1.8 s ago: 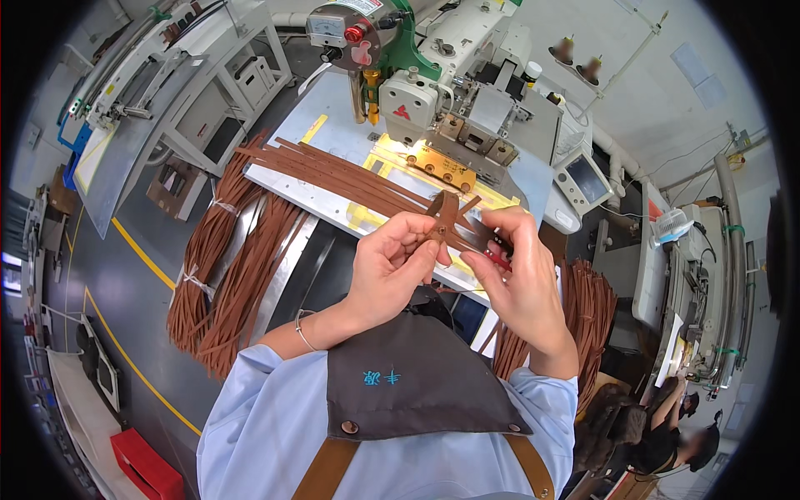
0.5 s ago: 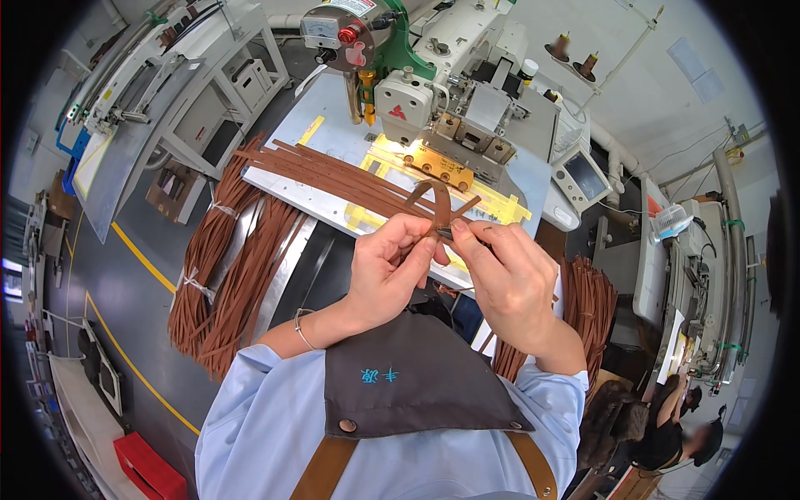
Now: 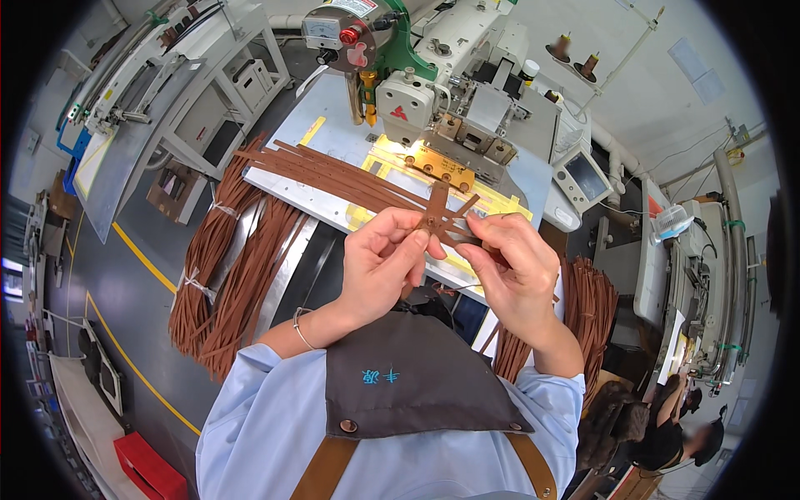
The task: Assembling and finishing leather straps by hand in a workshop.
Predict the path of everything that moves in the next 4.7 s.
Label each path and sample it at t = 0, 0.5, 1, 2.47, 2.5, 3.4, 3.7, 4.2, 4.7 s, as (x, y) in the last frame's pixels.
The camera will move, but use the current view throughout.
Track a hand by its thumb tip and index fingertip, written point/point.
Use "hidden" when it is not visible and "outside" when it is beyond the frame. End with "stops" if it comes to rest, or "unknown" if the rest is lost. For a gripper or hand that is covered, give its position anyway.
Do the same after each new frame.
brown leather strap with holes: (434, 221) (433, 219) (436, 219) (434, 236) (432, 236) (412, 230) stops
red-handled thread snips: (472, 240) (454, 235) (482, 275) (480, 253) (479, 253) (445, 246) (448, 248) (457, 252) (451, 248)
left hand: (419, 233)/(428, 226) (421, 235)/(428, 228) (424, 235)/(430, 228) (421, 225)/(425, 232) (421, 225)/(426, 231) (400, 228)/(407, 236) (403, 232)/(409, 241) (397, 234)/(410, 232) (403, 230)/(409, 240)
right hand: (462, 248)/(474, 218) (456, 245)/(461, 226) (455, 249)/(456, 223) (446, 250)/(445, 237) (444, 251)/(446, 239) (432, 253)/(450, 239) (433, 255)/(452, 244) (441, 253)/(458, 241) (438, 251)/(454, 245)

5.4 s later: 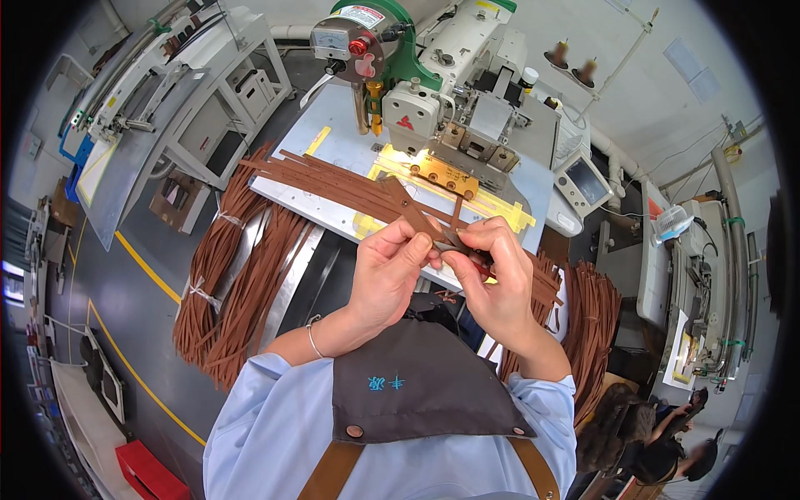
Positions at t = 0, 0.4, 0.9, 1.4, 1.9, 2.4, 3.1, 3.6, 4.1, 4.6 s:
red-handled thread snips: (471, 252) (469, 253) (475, 254) (487, 247) (472, 253) (474, 254) (473, 252) (474, 246) (477, 246) (490, 250)
right hand: (450, 252)/(467, 241) (449, 255)/(468, 242) (452, 256)/(468, 244) (468, 245)/(485, 235) (449, 253)/(467, 245) (453, 253)/(470, 244) (456, 254)/(475, 248) (456, 246)/(476, 243) (462, 249)/(478, 243) (453, 256)/(459, 241)

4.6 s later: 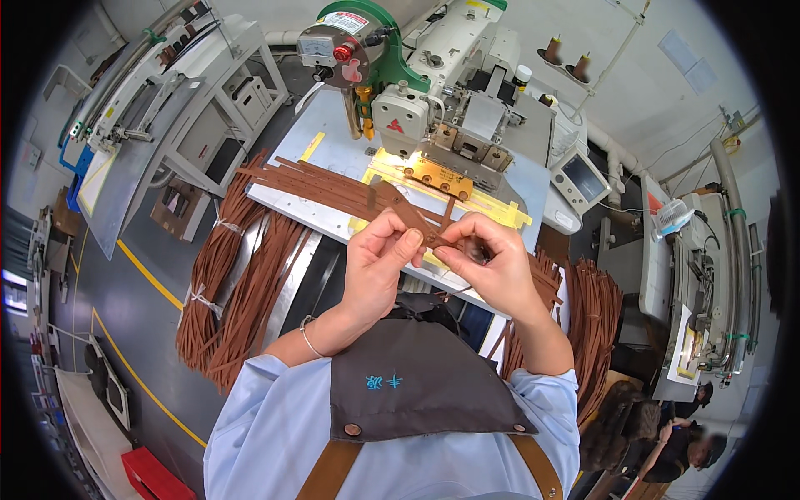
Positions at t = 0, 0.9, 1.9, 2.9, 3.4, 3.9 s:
brown leather strap with holes: (429, 236) (406, 246) (405, 235) (404, 228) stops
red-handled thread snips: (478, 251) (454, 259) (461, 247) (461, 238) (609, 355) (608, 456)
left hand: (415, 233)/(419, 236) (395, 246)/(399, 250) (385, 230)/(390, 236) (389, 230)/(395, 241) stops
right hand: (439, 258)/(445, 243) (428, 258)/(433, 259) (419, 246)/(424, 234) (419, 236)/(422, 233) (632, 406)/(645, 405) outside/(559, 499)

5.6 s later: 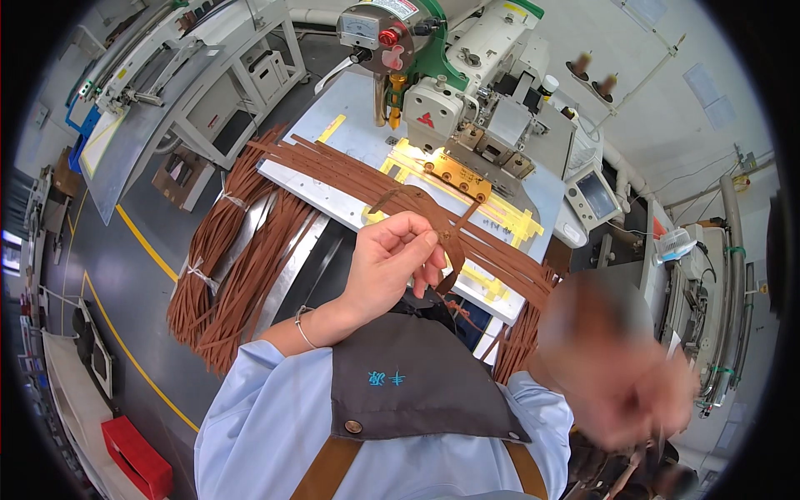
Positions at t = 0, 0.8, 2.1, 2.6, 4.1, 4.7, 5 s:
red-handled thread snips: hidden (487, 235) (460, 242) (456, 239) (466, 249) stops
left hand: (429, 233)/(434, 246) (436, 247)/(434, 246) (432, 245)/(430, 236) (429, 244)/(428, 238) (433, 254)/(435, 245) (433, 257)/(433, 249) (436, 260)/(435, 252)
right hand: (649, 379)/(641, 371) (450, 225)/(455, 228) (460, 253)/(470, 236) (458, 246)/(467, 232) (464, 258)/(474, 243) stops

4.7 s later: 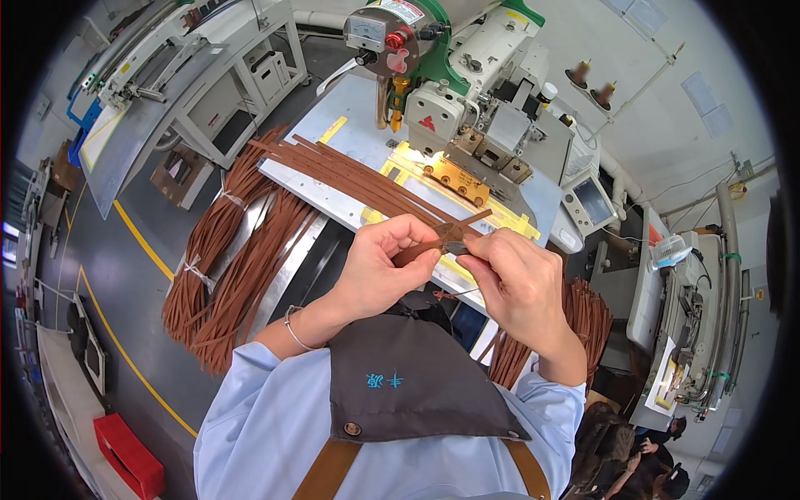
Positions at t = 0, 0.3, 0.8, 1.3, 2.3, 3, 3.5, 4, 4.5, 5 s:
brown leather strap with holes: (439, 242) (440, 244) (441, 243) (447, 246) (454, 250) (450, 253) (449, 257) (449, 258) (454, 254) (460, 253)
red-handled thread snips: (464, 250) (465, 252) (472, 253) (487, 250) (498, 255) (498, 263) (495, 254) (485, 254) (494, 289) (493, 292)
left hand: (436, 256)/(436, 248) (439, 258)/(439, 250) (441, 260)/(440, 252) (445, 263)/(447, 251) (441, 259)/(445, 254) (437, 268)/(441, 254) (436, 246)/(441, 259) (439, 265)/(442, 265) (443, 255)/(458, 257) (452, 255)/(467, 254)

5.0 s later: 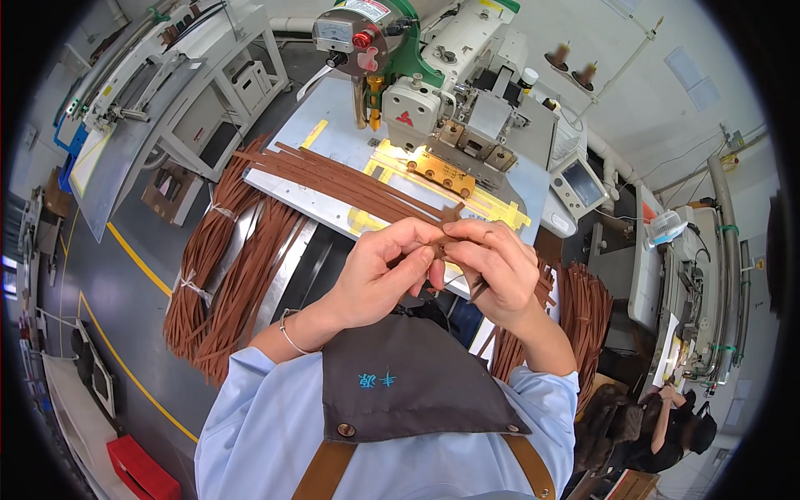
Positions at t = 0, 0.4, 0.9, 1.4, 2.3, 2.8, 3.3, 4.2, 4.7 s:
brown leather strap with holes: (440, 246) (443, 238) (443, 231) (441, 229) (438, 222) (443, 223) (428, 206) (430, 217) (399, 198)
red-handled thread snips: (478, 284) (502, 258) (469, 240) (461, 235) (454, 231) (483, 268) (476, 280) (478, 226) (482, 280)
left hand: (431, 249)/(447, 247) (430, 249)/(443, 242) (430, 246)/(438, 235) (432, 246)/(436, 238) (430, 236)/(436, 231) (436, 237)/(441, 231) (422, 215)/(429, 208) (424, 229)/(431, 216) (386, 200)/(394, 190)
right hand: (454, 259)/(461, 245) (464, 262)/(487, 226) (465, 265)/(473, 235) (461, 254)/(470, 230) (456, 244)/(468, 226) (459, 243)/(464, 218) (443, 268)/(451, 260) (447, 206)/(452, 204) (441, 261)/(437, 262)

